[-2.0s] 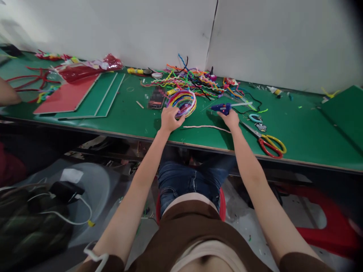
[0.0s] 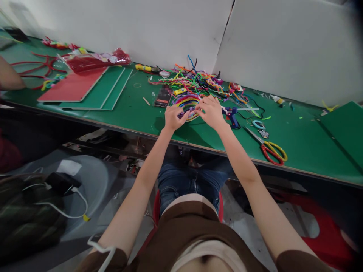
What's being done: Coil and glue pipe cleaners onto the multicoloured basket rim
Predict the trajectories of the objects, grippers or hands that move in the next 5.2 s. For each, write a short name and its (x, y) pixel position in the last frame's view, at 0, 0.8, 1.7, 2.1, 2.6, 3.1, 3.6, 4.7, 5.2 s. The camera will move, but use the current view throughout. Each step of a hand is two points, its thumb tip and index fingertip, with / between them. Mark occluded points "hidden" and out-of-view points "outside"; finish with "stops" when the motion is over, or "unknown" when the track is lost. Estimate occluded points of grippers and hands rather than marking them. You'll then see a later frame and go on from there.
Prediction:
multicoloured pipe cleaner basket: (188, 107) (187, 107) (187, 107) (187, 108) (187, 107) (187, 110) (190, 116) stops
blue hot glue gun: (231, 114) (231, 114) (231, 114) (231, 114) (231, 114) (231, 114) (231, 114) (214, 123) (210, 125)
pale pink pipe cleaner: (202, 110) (199, 110) (196, 111) (196, 111) (196, 111) (207, 107) (213, 115) (204, 127) (203, 128)
left hand: (189, 112)/(181, 118) (189, 115)/(180, 118) (189, 115)/(180, 119) (189, 116)/(181, 119) (189, 115)/(182, 118) (179, 112)/(178, 113) (187, 117)/(179, 110) (190, 121)/(184, 105) (191, 124)/(185, 105)
right hand: (193, 110)/(195, 111) (194, 111)/(194, 111) (193, 113)/(192, 114) (194, 113)/(192, 114) (193, 113)/(191, 114) (207, 111)/(209, 95) unknown

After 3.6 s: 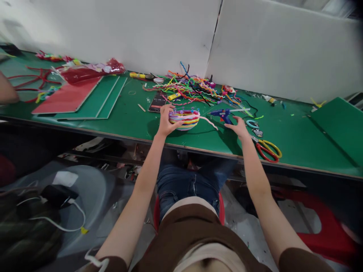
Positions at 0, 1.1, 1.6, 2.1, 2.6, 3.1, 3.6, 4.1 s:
blue hot glue gun: (223, 115) (207, 125) (204, 128) (205, 128) (213, 125) (215, 125) (215, 124) (220, 122)
pale pink pipe cleaner: (202, 118) (196, 130) (195, 131) stops
left hand: (182, 121)/(174, 114) (185, 124)/(178, 109) (186, 127)/(179, 109) (186, 127)/(179, 109) (183, 124)/(176, 108) stops

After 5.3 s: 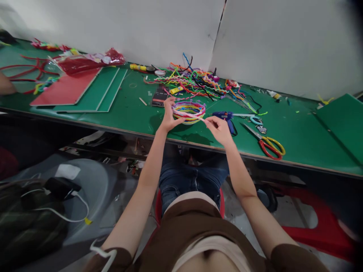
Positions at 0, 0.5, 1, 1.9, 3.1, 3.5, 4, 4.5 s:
multicoloured pipe cleaner basket: (189, 113) (189, 113) (190, 113) (190, 110) (186, 108) (184, 106) stops
pale pink pipe cleaner: (198, 118) (196, 116) (195, 117) (193, 116) (188, 114) (185, 114) (183, 110) (184, 111)
left hand: (185, 120)/(176, 105) (185, 122)/(176, 107) (184, 121)/(179, 103) (188, 118)/(182, 114) (187, 117)/(184, 116) (187, 115)/(183, 114) (165, 112)/(165, 117) (168, 114)/(164, 122)
right hand: (204, 122)/(204, 124) (205, 115)/(209, 110) (203, 114)/(200, 113) (199, 112)/(197, 114) (195, 113)/(191, 113) (192, 113)/(188, 113) stops

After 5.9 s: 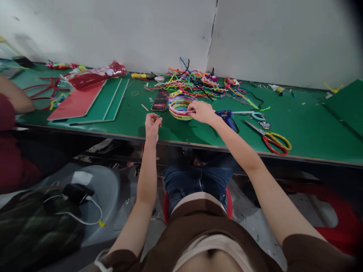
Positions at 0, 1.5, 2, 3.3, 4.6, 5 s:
multicoloured pipe cleaner basket: (182, 107) (182, 107) (181, 107) (180, 108) (183, 107) (188, 122)
pale pink pipe cleaner: (183, 113) (183, 113) (183, 109) (196, 110) (199, 111) (197, 106)
left hand: (162, 118)/(156, 117) (159, 126)/(154, 119) (170, 122)/(168, 117) (174, 126)/(176, 120) (193, 117)/(192, 117) (185, 117)/(186, 117)
right hand: (191, 113)/(188, 112) (191, 114)/(188, 112) (191, 112)/(186, 103) (206, 121)/(205, 123) (202, 128)/(209, 138) (200, 111)/(202, 104)

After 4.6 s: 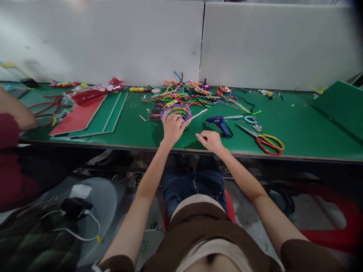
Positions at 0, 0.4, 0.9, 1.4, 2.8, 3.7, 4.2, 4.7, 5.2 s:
multicoloured pipe cleaner basket: (177, 116) (183, 129) (184, 126) (184, 128) (183, 131) stops
blue hot glue gun: (219, 122) (219, 122) (219, 122) (216, 121) (207, 123) (218, 121) stops
left hand: (187, 124)/(186, 124) (179, 124)/(180, 124) (179, 122)/(182, 117) (175, 120)/(179, 126) (176, 118)/(172, 128) (176, 119)/(173, 129) (179, 121)/(176, 129) stops
right hand: (196, 134)/(204, 142) (192, 118)/(194, 112) (215, 125)/(217, 127) (213, 123)/(216, 123) (200, 127)/(205, 128) (213, 125)/(220, 126) (214, 124)/(219, 119) (194, 114)/(193, 121) (191, 118)/(194, 121)

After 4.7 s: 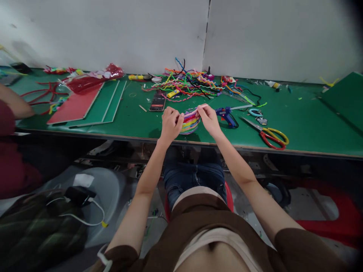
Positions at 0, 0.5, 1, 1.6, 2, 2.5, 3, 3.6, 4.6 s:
blue hot glue gun: (226, 114) (226, 114) (226, 114) (226, 114) (226, 114) (226, 114) (224, 117) (222, 121) (212, 121)
pale pink pipe cleaner: (193, 112) (190, 113) (188, 115) (183, 116) (186, 116) (189, 116) (190, 116) (188, 114) (188, 114)
left hand: (183, 113)/(178, 121) (183, 114)/(177, 121) (179, 114)/(174, 121) (172, 110)/(173, 108) (183, 115)/(184, 118) (183, 114)/(183, 116) (184, 114)/(185, 115) stops
right hand: (199, 104)/(197, 112) (195, 108)/(198, 112) (194, 112)/(193, 108) (190, 115)/(191, 118) (188, 116)/(189, 120) (218, 116)/(219, 117) unknown

